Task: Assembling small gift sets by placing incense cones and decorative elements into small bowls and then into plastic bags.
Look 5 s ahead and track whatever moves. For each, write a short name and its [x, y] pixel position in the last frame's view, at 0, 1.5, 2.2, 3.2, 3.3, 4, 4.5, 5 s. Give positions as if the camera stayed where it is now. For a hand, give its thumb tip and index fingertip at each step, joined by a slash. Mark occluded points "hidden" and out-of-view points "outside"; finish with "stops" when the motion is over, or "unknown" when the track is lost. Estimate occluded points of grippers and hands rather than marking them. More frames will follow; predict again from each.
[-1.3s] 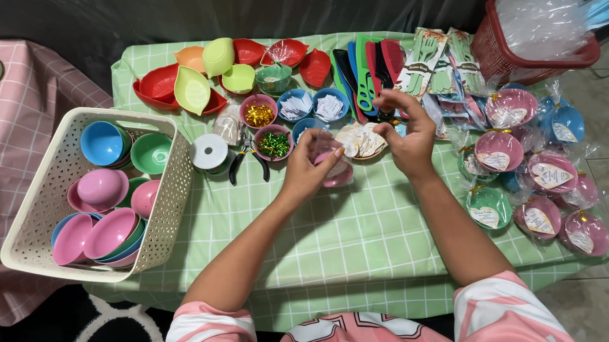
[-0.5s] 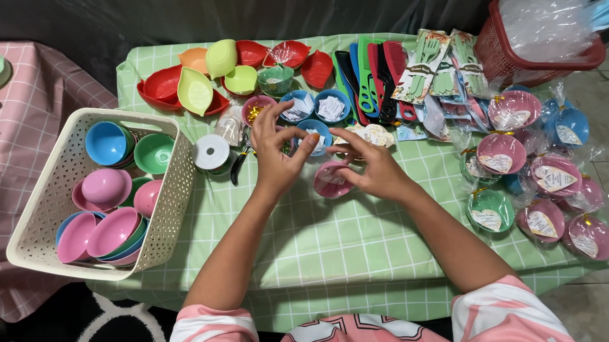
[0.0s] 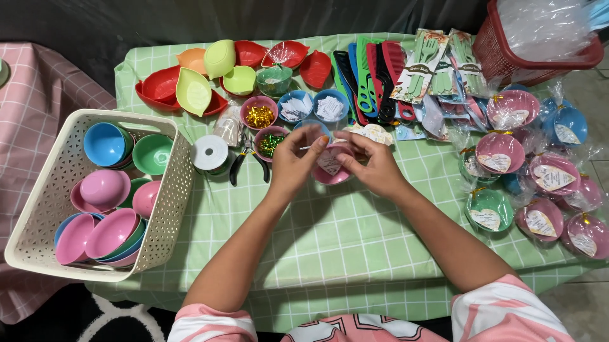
pink bowl with label in clear plastic bag: [332, 165] [335, 170] [336, 181] [339, 179] [341, 181] [339, 183] [341, 178] [339, 163]
left hand: [323, 138]/[316, 124] [336, 148]/[314, 124] [339, 151]/[339, 146] [342, 152]/[338, 148] [341, 151]/[340, 151] [316, 136]/[319, 133] [337, 154]/[337, 150] [335, 157]/[336, 149]
right hand: [336, 158]/[334, 133] [346, 145]/[330, 145] [350, 146]/[341, 161] [349, 146]/[344, 154] [348, 147]/[346, 156] [339, 154]/[339, 162] [347, 150]/[348, 160] [338, 160]/[345, 158]

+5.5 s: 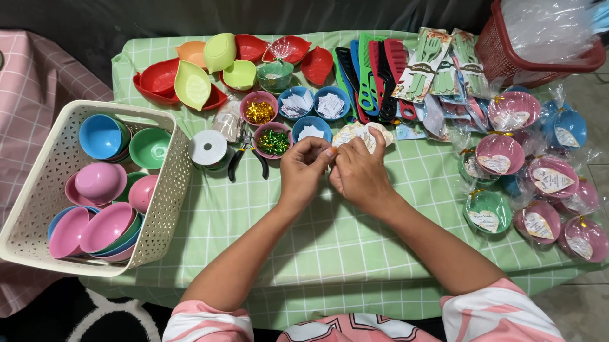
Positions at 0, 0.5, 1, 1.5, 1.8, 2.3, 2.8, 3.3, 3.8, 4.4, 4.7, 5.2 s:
pink bowl with label in clear plastic bag: [333, 165] [350, 164] [344, 168] [291, 139] [234, 113] [244, 112] [243, 113] [241, 113] stops
left hand: [336, 149]/[334, 148] [341, 154]/[344, 136] [345, 162]/[351, 157] [276, 124]/[280, 120] [214, 99]/[215, 90] [220, 100]/[220, 91] [218, 100]/[219, 91] [217, 100]/[218, 91] [216, 99]/[216, 90] [221, 97]/[214, 86] stops
right hand: [337, 164]/[338, 160] [354, 141]/[338, 134] [345, 156]/[330, 128] [329, 138]/[320, 110] [278, 135]/[277, 133] [277, 134]/[280, 134] [274, 136]/[273, 135] [275, 141]/[277, 140] [267, 128]/[265, 129] [272, 122]/[264, 113] [271, 130]/[271, 127] [271, 132]/[272, 130]

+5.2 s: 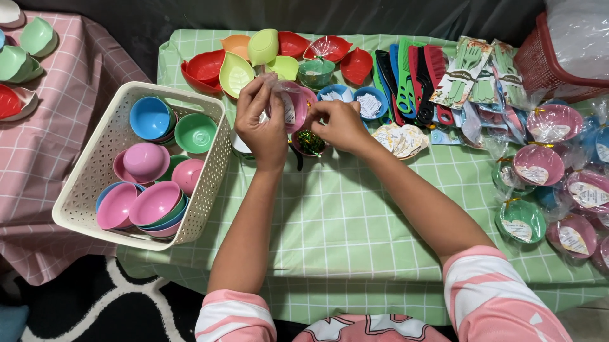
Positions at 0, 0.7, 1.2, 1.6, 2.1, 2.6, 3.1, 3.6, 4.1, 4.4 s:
pink bowl with label in clear plastic bag: [291, 105] [354, 145] [368, 158] [367, 158] [371, 159] [365, 159] [371, 161] [375, 156] [372, 158] [368, 162]
gold twist tie: [309, 105] [381, 113] [371, 136] [366, 137] [373, 135] [366, 138] [370, 137] [371, 135] [366, 135] [361, 137]
left hand: [276, 89]/[273, 77] [347, 127]/[345, 113] [362, 138]/[364, 128] [361, 138]/[352, 134] [362, 138]/[373, 131] [357, 140]/[351, 119] [366, 136]/[365, 130] [375, 137]/[372, 136] [362, 132]/[362, 134] [361, 137]/[361, 140]
right hand: [311, 127]/[312, 126] [378, 111]/[386, 100] [374, 135]/[378, 127] [371, 139]/[371, 132] [370, 135]/[373, 129] [360, 140]/[365, 134] [369, 135]/[370, 133] [370, 129]/[368, 130] [373, 129]/[371, 131] [364, 136]/[363, 139]

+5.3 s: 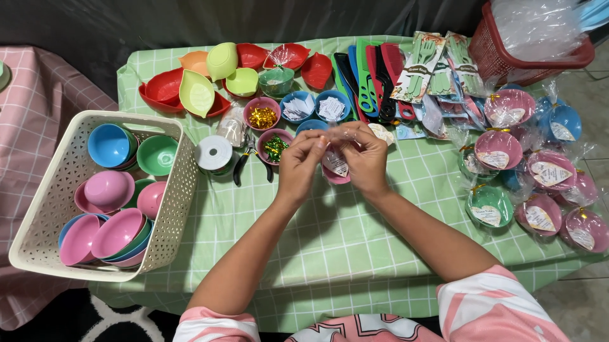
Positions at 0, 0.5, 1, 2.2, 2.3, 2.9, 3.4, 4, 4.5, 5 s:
pink bowl with label in clear plastic bag: [336, 164] [334, 166] [331, 169] [329, 166] [330, 166] [336, 170] [343, 174] [337, 178] [339, 169] [347, 174]
gold twist tie: [327, 141] [332, 143] [329, 143] [324, 141] [325, 141] [333, 144] [341, 148] [335, 151] [333, 147] [344, 145]
left hand: [326, 141]/[333, 143] [330, 145]/[332, 137] [327, 144]/[326, 142] [325, 142]/[319, 135] [326, 142]/[320, 134] [333, 148]/[333, 143] [341, 150]/[335, 153] [333, 148]/[330, 157] [329, 146]/[333, 144] [344, 142]/[335, 131]
right hand: [328, 137]/[329, 127] [337, 133]/[346, 104] [336, 138]/[336, 115] [333, 139]/[327, 139] [335, 140]/[328, 140] [331, 133]/[333, 127] [343, 127]/[347, 127] [338, 142]/[348, 137] [329, 148]/[338, 134] [343, 149]/[343, 144]

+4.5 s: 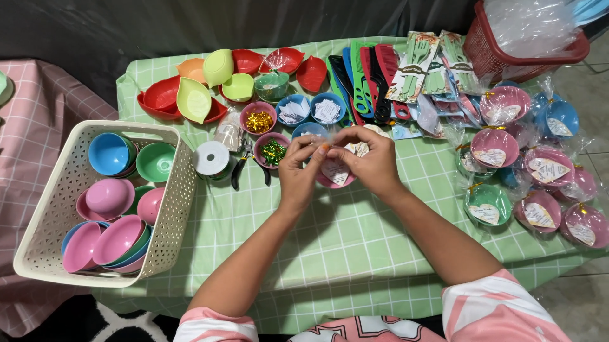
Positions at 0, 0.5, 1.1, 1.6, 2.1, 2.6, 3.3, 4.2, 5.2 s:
pink bowl with label in clear plastic bag: [335, 170] [343, 175] [343, 172] [342, 168] [345, 163] [350, 160] [350, 165] [352, 171] [347, 166]
gold twist tie: [328, 148] [339, 146] [337, 146] [335, 143] [335, 145] [337, 145] [346, 151] stops
left hand: [324, 148]/[329, 145] [339, 143]/[330, 133] [325, 131]/[323, 129] [332, 141]/[323, 126] [334, 146]/[332, 140] [332, 145]/[333, 139] [346, 153]/[338, 144] [339, 150]/[336, 154] [343, 154]/[345, 143]
right hand: [324, 150]/[333, 136] [338, 150]/[338, 145] [340, 146]/[338, 144] [335, 147]/[336, 137] [345, 136]/[346, 134] [336, 149]/[340, 132] [349, 145]/[343, 140] [351, 140]/[344, 152] [345, 143]/[346, 143]

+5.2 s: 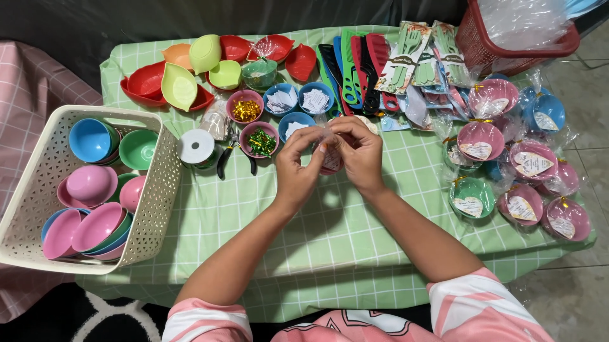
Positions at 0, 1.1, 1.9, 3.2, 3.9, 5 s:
pink bowl with label in clear plastic bag: [329, 157] [323, 159] [323, 166] [325, 166] [331, 169] [326, 170]
left hand: [325, 144]/[328, 133] [323, 140]/[321, 135] [323, 144]/[325, 144] [322, 140]/[320, 145] [330, 145]/[330, 147] [320, 143]/[321, 149]
right hand: [327, 133]/[329, 133] [329, 135]/[329, 114] [339, 135]/[336, 113] [330, 133]/[341, 113] [349, 121]/[360, 99] [324, 143]/[349, 91]

